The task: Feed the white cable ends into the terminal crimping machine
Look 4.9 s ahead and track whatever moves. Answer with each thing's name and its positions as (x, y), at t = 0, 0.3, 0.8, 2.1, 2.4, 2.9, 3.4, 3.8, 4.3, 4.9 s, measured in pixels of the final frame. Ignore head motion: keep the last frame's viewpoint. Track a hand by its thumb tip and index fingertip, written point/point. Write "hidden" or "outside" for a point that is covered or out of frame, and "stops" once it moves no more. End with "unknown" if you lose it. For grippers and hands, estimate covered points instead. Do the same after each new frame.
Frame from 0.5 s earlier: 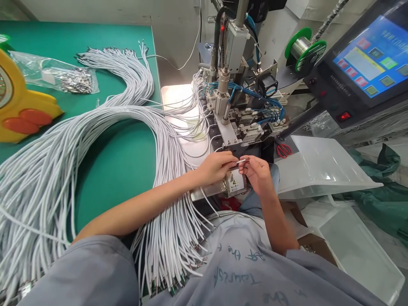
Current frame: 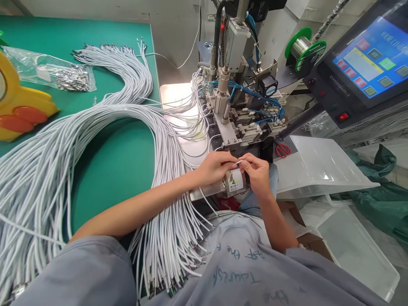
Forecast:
white cable: (238, 162) (239, 163) (239, 164) (237, 162) (238, 159) (239, 161) (233, 159) (233, 158) (232, 159) (230, 159)
left hand: (237, 164)/(239, 168) (235, 164)/(239, 168) (235, 165)/(239, 169) (236, 165)/(235, 172) (235, 163)/(237, 167) (235, 164)/(237, 168) (226, 163)/(229, 164) (225, 165)/(230, 161) (224, 163)/(230, 159) (220, 165)/(220, 167)
right hand: (240, 161)/(237, 163) (240, 162)/(238, 164) (241, 162)/(239, 167) (241, 159)/(240, 156) (244, 157)/(242, 158) (243, 158)/(243, 161) (236, 158)/(236, 160) (236, 158)/(235, 160) (235, 157)/(235, 158) (233, 155)/(236, 160)

